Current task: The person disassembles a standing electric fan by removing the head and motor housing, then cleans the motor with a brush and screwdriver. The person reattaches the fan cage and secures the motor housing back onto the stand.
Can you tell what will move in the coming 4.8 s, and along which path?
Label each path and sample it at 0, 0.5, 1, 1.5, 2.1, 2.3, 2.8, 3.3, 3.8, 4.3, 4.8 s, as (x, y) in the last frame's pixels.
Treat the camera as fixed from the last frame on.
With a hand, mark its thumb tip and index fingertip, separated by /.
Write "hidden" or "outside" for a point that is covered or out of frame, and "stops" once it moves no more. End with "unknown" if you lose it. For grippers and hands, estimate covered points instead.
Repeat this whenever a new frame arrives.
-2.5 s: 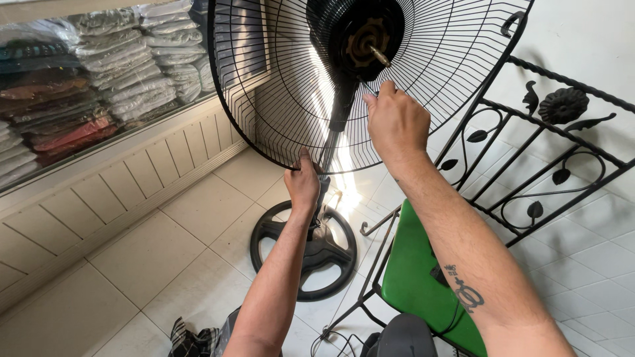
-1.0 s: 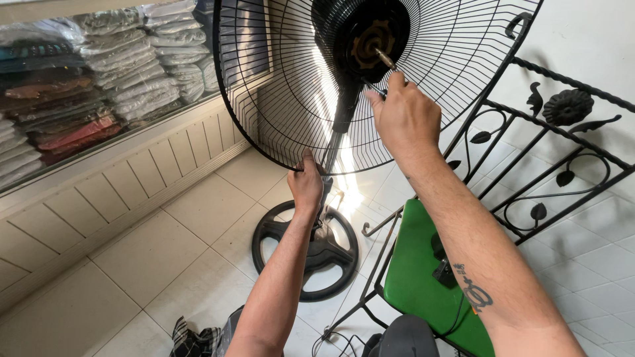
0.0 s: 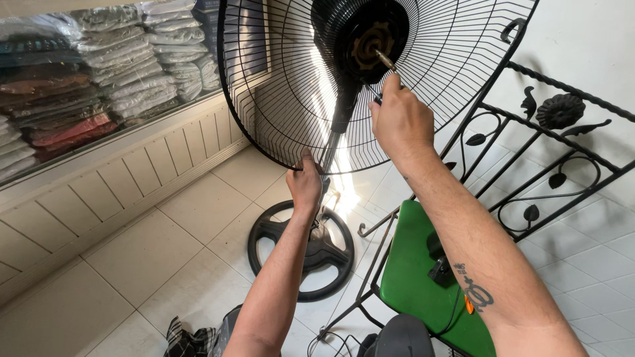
black-handled screwdriver: (377, 98) (376, 95) (372, 91) (372, 97) (384, 134) (384, 163) (359, 238) (345, 245) (367, 232) (360, 239) (362, 238)
small metal screw: hidden hidden hidden hidden hidden hidden (333, 240) (333, 241) (336, 232) (338, 222) (339, 222)
left hand: (306, 151)/(320, 174) (306, 150)/(320, 174) (306, 150)/(319, 174) (305, 151)/(319, 174) (305, 155)/(314, 176) (303, 174)/(316, 184) (303, 215)/(337, 212) (317, 222)/(342, 219) (347, 233)/(349, 242) (333, 217)/(337, 217) (336, 221)/(338, 222)
right hand: (368, 103)/(390, 96) (369, 101)/(390, 94) (369, 88)/(383, 107) (373, 82)/(371, 109) (375, 129)/(379, 133) (387, 170)/(387, 168) (347, 245)/(350, 239) (337, 247)/(339, 242) (358, 234)/(352, 238) (360, 242)/(355, 235) (361, 242)/(356, 234)

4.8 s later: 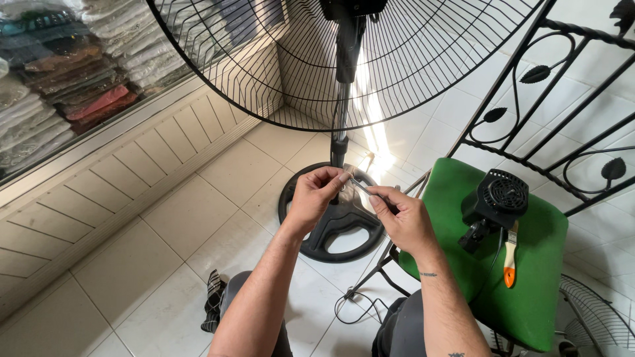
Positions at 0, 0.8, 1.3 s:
black-handled screwdriver: (373, 194) (388, 151) outside
small metal screw: (349, 178) (358, 110) outside
left hand: (345, 175)/(349, 178) (352, 108)/(360, 111) outside
right hand: (372, 199)/(367, 190) (379, 149)/(382, 137) outside

